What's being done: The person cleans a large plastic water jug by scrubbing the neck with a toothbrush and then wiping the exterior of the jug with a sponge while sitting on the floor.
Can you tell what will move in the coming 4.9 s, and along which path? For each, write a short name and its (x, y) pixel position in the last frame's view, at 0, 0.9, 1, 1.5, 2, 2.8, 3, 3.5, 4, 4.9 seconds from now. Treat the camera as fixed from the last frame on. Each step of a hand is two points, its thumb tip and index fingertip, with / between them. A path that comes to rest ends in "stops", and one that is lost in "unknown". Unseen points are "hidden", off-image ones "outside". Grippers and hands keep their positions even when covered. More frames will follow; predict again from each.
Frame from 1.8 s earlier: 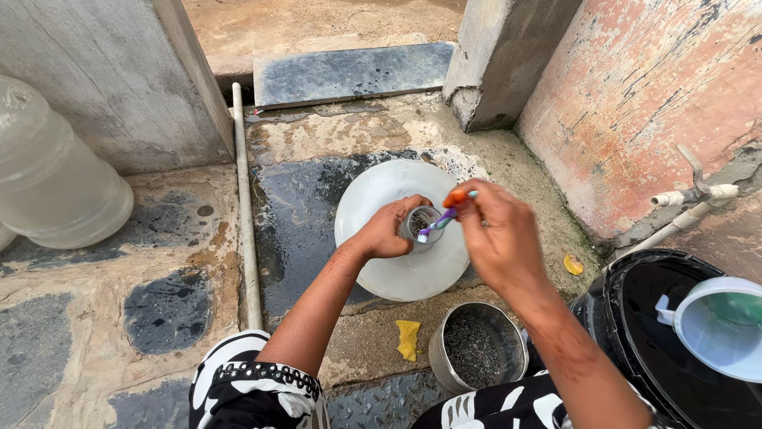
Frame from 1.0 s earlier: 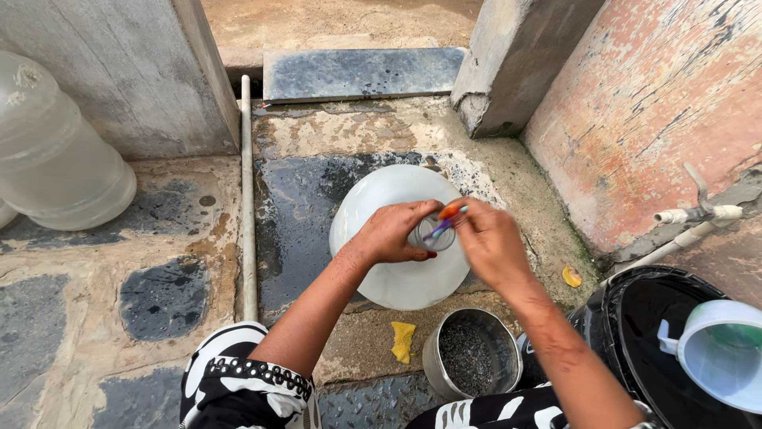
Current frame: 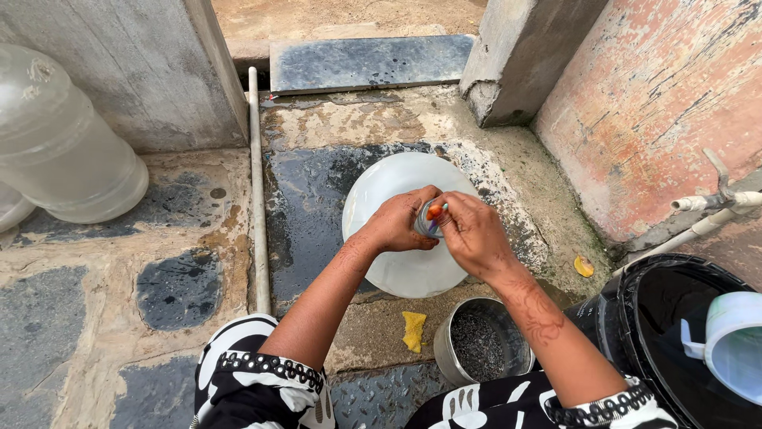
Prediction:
purple toothbrush: (435, 222) (454, 223) (449, 221) (452, 221) (437, 222) (442, 213) (477, 206) (471, 205) (463, 211) (437, 226)
right hand: (435, 209)/(436, 213) (475, 208)/(467, 219) (462, 205)/(456, 217) (473, 204)/(465, 215) (447, 208)/(442, 215) (457, 200)/(447, 205) (513, 188)/(496, 197) (501, 181)/(484, 197) (482, 188)/(469, 201) (443, 211)/(441, 217)

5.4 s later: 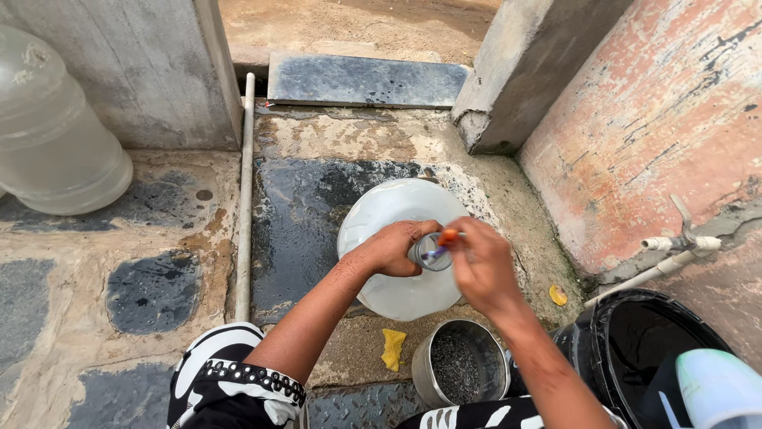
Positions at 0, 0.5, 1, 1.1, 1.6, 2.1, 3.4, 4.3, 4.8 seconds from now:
purple toothbrush: (439, 249) (440, 255) (457, 255) (448, 251) (472, 246) (460, 246) (453, 243) (432, 245) (434, 244)
right hand: (456, 239)/(447, 240) (453, 243)/(450, 254) (473, 241)/(468, 253) (462, 237)/(454, 247) (495, 231)/(486, 237) (476, 232)/(468, 236) (472, 229)/(459, 230) (446, 234)/(437, 237) (451, 234)/(442, 236)

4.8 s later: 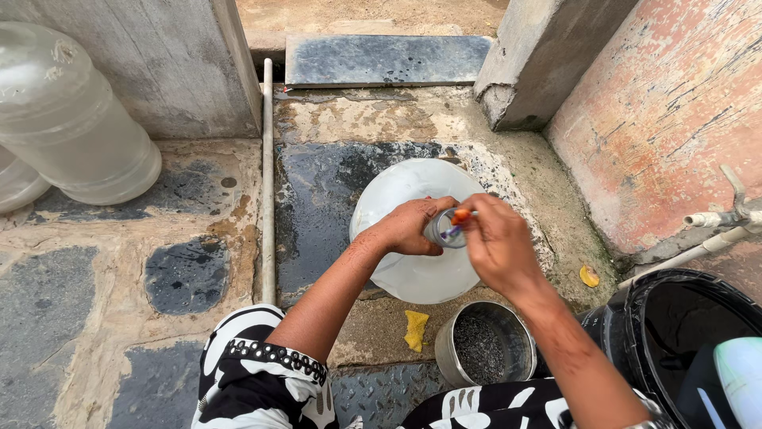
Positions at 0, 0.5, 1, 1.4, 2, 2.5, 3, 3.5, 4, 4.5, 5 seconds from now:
purple toothbrush: (454, 228) (472, 229) (485, 227) (462, 226) (463, 237) (458, 234) (477, 241) (481, 235) (459, 233) (454, 233) (459, 230)
left hand: (437, 256)/(456, 213) (438, 254)/(458, 210) (440, 252)/(457, 206) (453, 249)/(451, 199) (448, 264)/(473, 212) (445, 264)/(471, 211) (442, 261)/(465, 214) (440, 260)/(462, 212) (440, 261)/(458, 217) stops
right hand: (471, 216)/(462, 219) (497, 219)/(484, 221) (516, 216)/(502, 222) (479, 216)/(469, 219) (472, 222)/(469, 221) (464, 222)/(461, 216) (497, 230)/(494, 239) (498, 220)/(489, 231) (469, 221)/(465, 226) (463, 220)/(462, 221) (468, 213)/(467, 221)

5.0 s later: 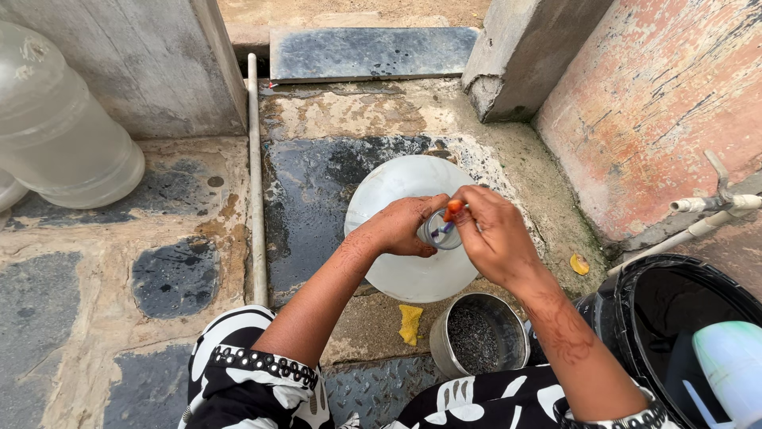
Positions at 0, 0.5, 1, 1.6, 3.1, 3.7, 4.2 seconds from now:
purple toothbrush: (448, 225) (466, 228) (472, 227) (483, 222) (449, 230) (453, 230) (442, 235)
left hand: (431, 256)/(446, 209) (428, 254)/(450, 210) (450, 251)/(445, 195) (432, 255)/(452, 201) stops
right hand: (456, 208)/(456, 216) (488, 209)/(483, 219) (495, 215)/(489, 225) (513, 205)/(498, 212) (462, 219)/(454, 218) (462, 214)/(455, 219) (445, 221)/(447, 227)

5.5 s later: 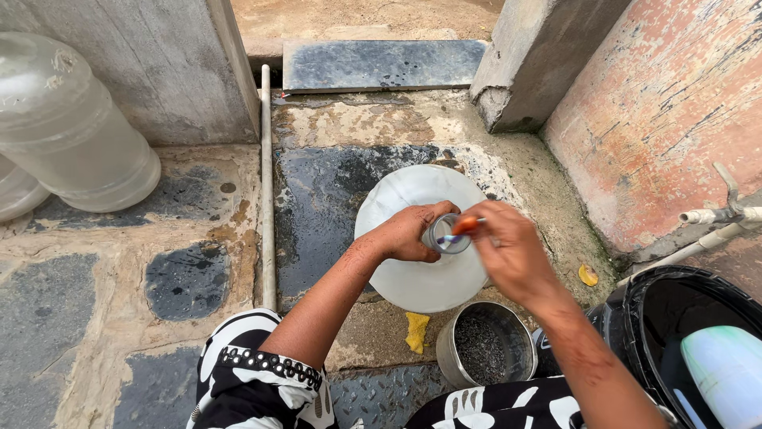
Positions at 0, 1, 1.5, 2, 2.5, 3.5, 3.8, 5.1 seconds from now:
purple toothbrush: (456, 235) (460, 230) (463, 226) (473, 225) (485, 229) (460, 232) (465, 233) (462, 225)
right hand: (467, 224)/(459, 233) (473, 216)/(464, 217) (474, 210)/(465, 217) (493, 199)/(477, 215) (515, 200)/(498, 220) (477, 225)/(468, 232) (474, 220)/(467, 230) (473, 216)/(461, 215)

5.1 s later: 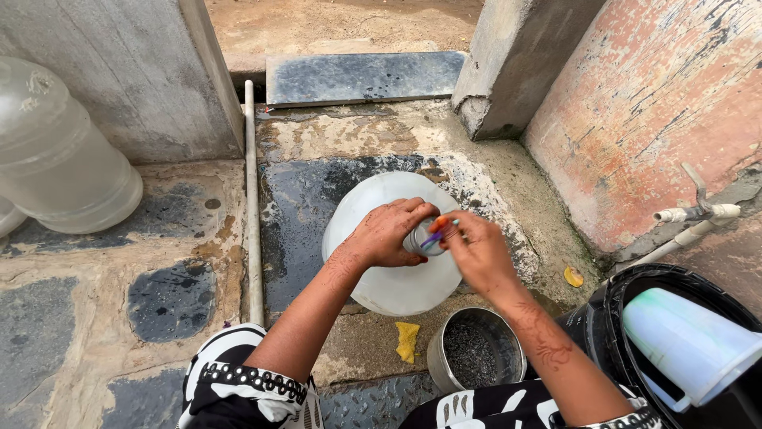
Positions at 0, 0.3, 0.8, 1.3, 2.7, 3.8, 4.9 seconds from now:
purple toothbrush: (437, 235) (474, 220) (472, 227) (426, 235) (440, 221) (431, 228) (427, 238)
left hand: (419, 263)/(433, 215) (427, 258)/(437, 209) (439, 261)/(442, 217) (419, 263)/(421, 217) (432, 253)/(434, 209) (435, 255)/(434, 212) (433, 262)/(435, 217)
right hand: (447, 225)/(436, 224) (505, 198)/(485, 208) (502, 205)/(484, 219) (432, 222)/(427, 226) (452, 203)/(442, 213) (442, 212)/(432, 221) (432, 220)/(430, 228)

